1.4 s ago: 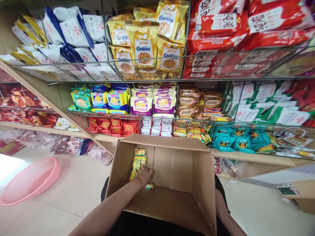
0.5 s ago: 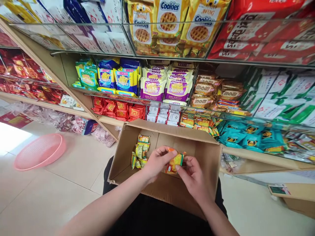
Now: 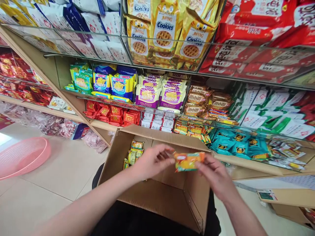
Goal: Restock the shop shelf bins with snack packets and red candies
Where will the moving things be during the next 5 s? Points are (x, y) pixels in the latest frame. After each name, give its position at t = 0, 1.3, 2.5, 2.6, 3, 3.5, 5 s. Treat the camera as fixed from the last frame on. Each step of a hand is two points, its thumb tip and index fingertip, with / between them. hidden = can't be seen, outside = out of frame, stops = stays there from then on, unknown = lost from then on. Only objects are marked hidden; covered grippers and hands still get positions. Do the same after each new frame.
orange and yellow snack packet: (189, 161) (183, 127) hidden hidden hidden hidden hidden
left hand: (173, 160)/(172, 152) (145, 130)/(145, 129) (144, 130)/(144, 129) (145, 130)/(144, 128) (145, 129)/(144, 128) (145, 129)/(144, 129) (163, 143)/(159, 155)
right hand: (197, 162)/(195, 158) (183, 129)/(185, 128) (186, 128)/(182, 123) (187, 129)/(183, 125) (198, 133)/(195, 129) (197, 132)/(199, 125) (188, 158)/(186, 157)

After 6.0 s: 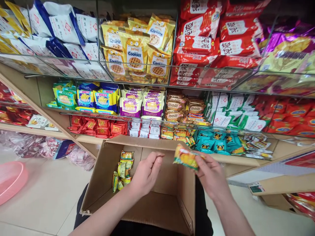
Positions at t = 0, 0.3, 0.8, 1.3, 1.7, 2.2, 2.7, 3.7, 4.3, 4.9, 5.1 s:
open cardboard box: (145, 185) (145, 185) (145, 185) (145, 185) (145, 185) (145, 185) (145, 185) (145, 185) (148, 185) (152, 186) (152, 186)
orange and yellow snack packet: (187, 158) (190, 141) (189, 131) hidden hidden hidden hidden hidden hidden hidden hidden
orange and yellow snack packet: hidden hidden hidden hidden (124, 181) (150, 170) (160, 171) (175, 174) (186, 134) (191, 132) (190, 131)
left hand: (159, 161)/(162, 163) (153, 179)/(155, 176) (147, 187)/(150, 187) (130, 182)/(133, 177) (127, 188)/(131, 188) (143, 161)/(141, 167) (153, 165)/(155, 157) (162, 178)/(161, 175) (128, 137)/(125, 140) stops
right hand: (197, 159)/(194, 154) (194, 141)/(195, 137) (186, 135)/(183, 130) (183, 137)/(181, 135) (196, 157)/(195, 156) (163, 182)/(165, 168) (167, 180)/(163, 170) (173, 178)/(172, 171) (187, 136)/(189, 132) (187, 134)/(192, 133) (187, 132)/(189, 131)

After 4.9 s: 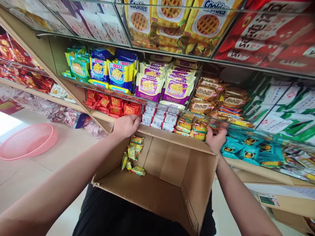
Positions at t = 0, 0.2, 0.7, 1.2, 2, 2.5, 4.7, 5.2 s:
open cardboard box: (158, 174) (159, 173) (159, 171) (157, 171) (155, 171) (156, 171) (149, 166) (149, 166)
left hand: (140, 119)/(136, 123) (139, 119)/(136, 122) (139, 119)/(136, 123) (139, 118)/(135, 123) (139, 119)/(136, 123) (138, 119)/(135, 123) (145, 175)/(142, 169) (146, 172)/(141, 169)
right hand: (209, 127)/(215, 127) (209, 125)/(211, 124) (206, 130)/(202, 125) (203, 127)/(200, 123) (192, 126)/(189, 120) (190, 121)/(193, 123) (212, 188)/(208, 187) (211, 188)/(208, 187)

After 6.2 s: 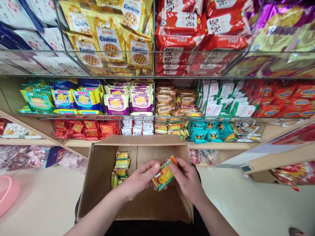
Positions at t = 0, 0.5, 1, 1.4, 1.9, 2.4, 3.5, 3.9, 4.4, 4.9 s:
open cardboard box: (137, 178) (137, 178) (139, 180) (146, 183) (146, 181) (145, 180) stops
orange and yellow snack packet: (164, 174) (181, 159) (176, 130) (168, 128) (164, 128) hidden hidden hidden hidden hidden
left hand: (161, 167)/(164, 168) (147, 158)/(150, 156) (128, 134)/(127, 135) (128, 136)/(127, 137) (128, 137)/(127, 138) (129, 141)/(127, 146) stops
right hand: (169, 166)/(167, 166) (188, 161)/(187, 158) (178, 132)/(180, 129) (166, 128)/(167, 125) (165, 130)/(166, 125) (162, 134)/(163, 132) (162, 130)/(164, 127) (162, 131)/(165, 130) (159, 136)/(157, 134) (161, 132)/(160, 129)

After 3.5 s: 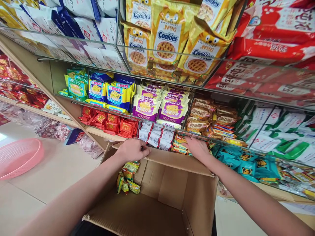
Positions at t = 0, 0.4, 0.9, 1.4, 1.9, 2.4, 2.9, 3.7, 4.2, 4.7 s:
left hand: (149, 150)/(145, 152) (149, 150)/(145, 151) (149, 149)/(144, 151) (149, 149)/(145, 150) (176, 143)/(178, 142) (174, 145)/(174, 137) (177, 147)/(176, 143) (158, 184)/(162, 185) (123, 195)/(130, 186) (122, 186)/(129, 186)
right hand: (184, 143)/(186, 139) (184, 145)/(186, 143) (179, 150)/(178, 146) (182, 145)/(181, 141) (184, 144)/(182, 141) (184, 147)/(184, 145) (185, 149)/(186, 149) (204, 159)/(197, 151) (208, 162)/(207, 159) (217, 189)/(215, 187)

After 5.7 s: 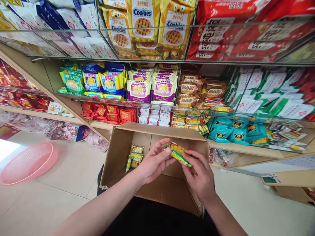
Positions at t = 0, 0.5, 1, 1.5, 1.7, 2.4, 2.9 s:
orange and yellow snack packet: (179, 154) (176, 158) (211, 135) (186, 121) (184, 120) hidden hidden
left hand: (168, 150)/(168, 142) (173, 157)/(171, 142) (165, 127)/(161, 129) (165, 131)/(161, 136) stops
right hand: (184, 165)/(183, 157) (182, 161)/(183, 156) (215, 136)/(220, 135) (182, 119)/(183, 119) (181, 120)/(182, 120) (191, 125)/(191, 118) (192, 117)/(192, 118)

